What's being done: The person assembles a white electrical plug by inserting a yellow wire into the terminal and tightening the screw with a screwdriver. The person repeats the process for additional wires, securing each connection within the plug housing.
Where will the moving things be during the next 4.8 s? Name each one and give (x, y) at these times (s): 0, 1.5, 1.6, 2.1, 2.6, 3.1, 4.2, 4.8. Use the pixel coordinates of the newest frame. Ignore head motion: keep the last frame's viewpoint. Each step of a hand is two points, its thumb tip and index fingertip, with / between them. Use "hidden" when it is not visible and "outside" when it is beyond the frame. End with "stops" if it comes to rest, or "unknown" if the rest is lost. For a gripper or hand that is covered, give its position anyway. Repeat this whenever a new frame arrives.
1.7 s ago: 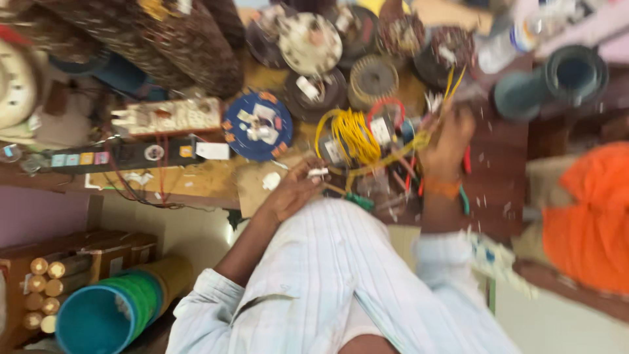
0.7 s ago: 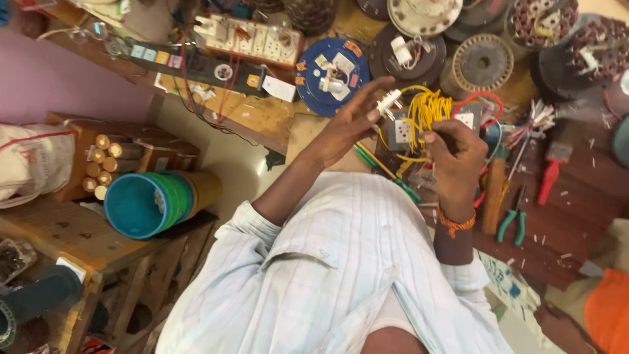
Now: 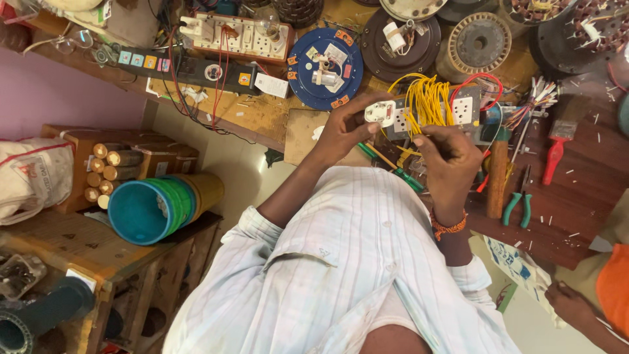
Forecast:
white electrical plug base: (380, 113) (384, 130) (387, 137) (396, 137) (396, 129) (400, 125) (394, 121) (390, 114)
left hand: (378, 128)/(386, 97) (378, 133)/(386, 112) (381, 140)/(391, 115) (389, 136)/(396, 116) (396, 147)/(401, 113) (399, 144)/(400, 100) (398, 142)/(397, 94) (380, 115)/(385, 95)
right hand: (418, 138)/(426, 133) (408, 156)/(407, 161) (406, 156)/(406, 161) (403, 151)/(410, 148) (401, 146)/(413, 142) (399, 146)/(420, 124) (405, 131)/(405, 119) (402, 132)/(420, 103)

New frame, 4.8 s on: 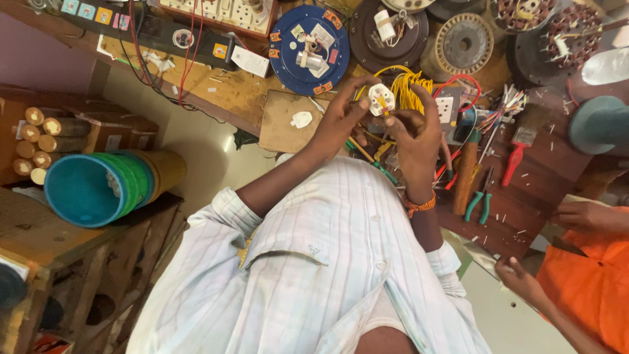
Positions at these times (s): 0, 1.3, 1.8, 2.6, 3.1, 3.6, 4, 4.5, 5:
white electrical plug base: (380, 99) (383, 100) (386, 107) (390, 109) (382, 115) (392, 106) (385, 104) (376, 98) (378, 101)
coiled yellow wire: (409, 90) (409, 88) (420, 91) (429, 92) (420, 88) (414, 81) stops
left hand: (370, 101)/(376, 79) (377, 112)/(380, 95) (376, 120)/(387, 109) (384, 107)/(396, 93) (393, 102)/(392, 90) (389, 130)/(390, 71) (386, 125)/(387, 82) (373, 116)/(379, 78) (376, 116)/(385, 80)
right hand: (390, 119)/(411, 90) (381, 120)/(419, 84) (388, 117)/(386, 108) (385, 117)/(396, 103) (385, 107)/(394, 101) (406, 103)/(406, 95) (402, 100)/(405, 100) (391, 101)/(396, 96) (396, 102)/(396, 99)

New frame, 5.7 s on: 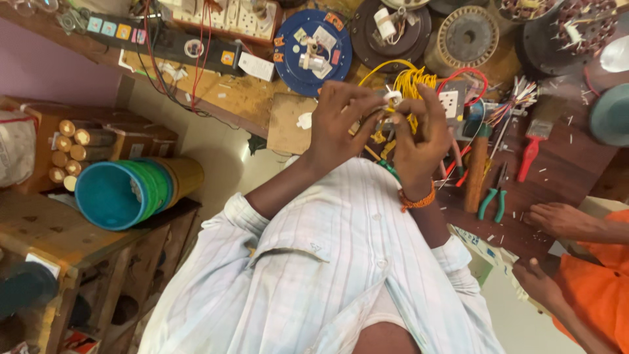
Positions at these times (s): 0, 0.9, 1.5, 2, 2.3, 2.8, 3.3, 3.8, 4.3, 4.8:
white electrical plug base: (393, 99) (386, 112) (378, 116) (375, 108) (371, 108) (370, 104) (370, 104) (369, 96) (369, 104) (342, 114)
coiled yellow wire: (413, 84) (415, 88) (411, 91) (416, 91) (416, 92) (414, 89) (412, 87) (409, 92) (421, 93) (375, 142)
left hand: (379, 113)/(382, 100) (387, 134)/(386, 98) (379, 138)/(385, 98) (369, 126)/(365, 95) (367, 126)/(359, 109) (366, 123)/(356, 106) (368, 122)/(361, 107) (366, 114)/(363, 96) (360, 115)/(363, 96) (347, 122)/(342, 93)
right hand: (395, 114)/(422, 87) (393, 123)/(399, 119) (390, 126)/(396, 116) (387, 122)/(386, 113) (382, 120)/(380, 112) (383, 116)/(383, 108) (381, 113)/(382, 110) (381, 110)/(380, 104) (372, 115)/(378, 107) (433, 162)/(431, 156)

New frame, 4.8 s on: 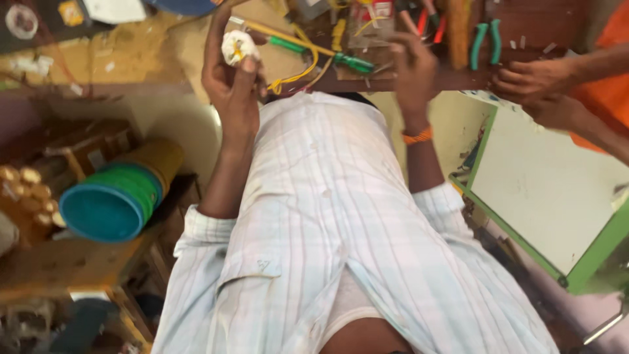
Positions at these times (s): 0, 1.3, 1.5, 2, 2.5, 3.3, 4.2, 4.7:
white electrical plug base: (238, 48) (214, 78) (225, 41) (242, 41) (258, 33) (270, 26) (275, 29) (250, 26)
coiled yellow wire: (300, 64) outside outside outside outside outside outside outside
green-handled screwdriver with bare steel shaft: (275, 40) (275, 40) (294, 27) (353, 49) (354, 84) (309, 66) (281, 80) (253, 65)
left hand: (249, 59)/(223, 16) (228, 80)/(213, 62) (240, 57)/(229, 34) (252, 47)/(231, 24) (271, 42)/(238, 18) (278, 43)/(241, 0) (285, 44)/(263, 9) (263, 39)/(233, 12)
right hand: (390, 43)/(386, 35) (301, 69)/(297, 34) (310, 74)/(321, 46) (403, 22)/(392, 12) (370, 66)/(392, 9) (339, 37)/(384, 17) (317, 56)/(350, 55) (297, 47)/(310, 24)

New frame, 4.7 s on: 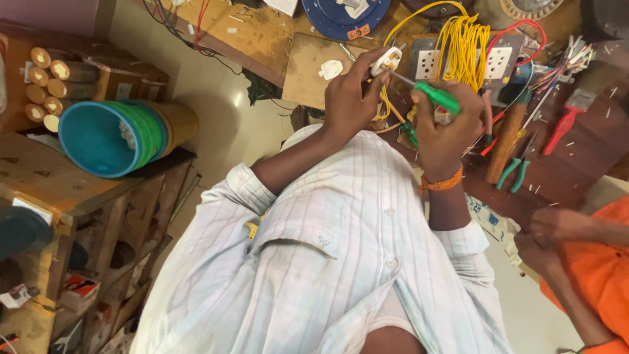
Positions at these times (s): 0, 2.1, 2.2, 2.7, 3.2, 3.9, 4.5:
white electrical plug base: (386, 62) (344, 60) (339, 42) (368, 55) (377, 84) stops
coiled yellow wire: (463, 51) (464, 80) (471, 73) (466, 63) stops
green-handled screwdriver with bare steel shaft: (423, 88) (482, 121) (483, 130) (451, 106) (420, 126) (406, 129) (409, 135)
left hand: (387, 76)/(383, 47) (330, 50)/(336, 37) (334, 49)/(338, 24) (351, 44)/(372, 5) (382, 61)/(376, 22) (368, 55)/(392, 75) (370, 55)/(390, 80)
right hand: (416, 96)/(446, 87) (498, 126)/(495, 111) (498, 136)/(492, 118) (474, 116)/(453, 104) (416, 131)/(425, 118) (402, 135)/(410, 120) (405, 138)/(414, 122)

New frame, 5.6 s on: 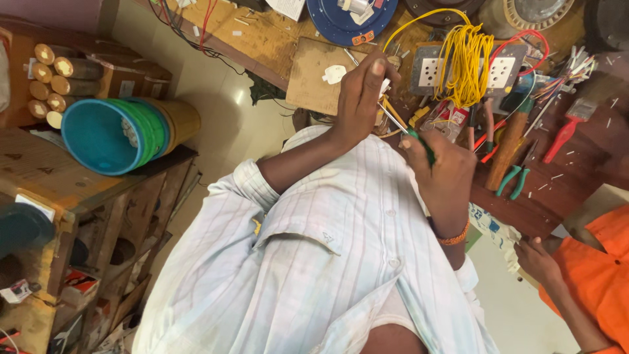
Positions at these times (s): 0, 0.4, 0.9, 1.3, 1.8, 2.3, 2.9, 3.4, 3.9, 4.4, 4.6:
white electrical plug base: (383, 87) (367, 83) (370, 81) (371, 81) (374, 84) (368, 76) (369, 85) (372, 80) (378, 80) (376, 83) (374, 84)
green-handled screwdriver with bare steel shaft: (410, 132) (416, 124) (399, 124) (401, 126) (402, 126) (437, 135) (398, 103) (426, 99) (411, 104) (412, 103) (409, 108)
left hand: (377, 61)/(391, 79) (352, 49)/(378, 69) (355, 53)/(379, 68) (359, 55)/(380, 71) (365, 63)/(383, 76) (353, 50)/(378, 65) (353, 61)/(377, 68) (355, 51)/(378, 66) (362, 59)/(381, 66) (360, 62)/(381, 66) (357, 63)/(380, 67)
right hand: (406, 137)/(415, 142) (413, 132)/(420, 118) (388, 130)/(399, 110) (399, 129)/(403, 117) (405, 124)/(402, 122) (408, 120)/(428, 113) (379, 93)/(386, 85) (406, 88)/(408, 82) (390, 91)/(394, 91) (385, 93)/(391, 90) (386, 95)/(392, 89)

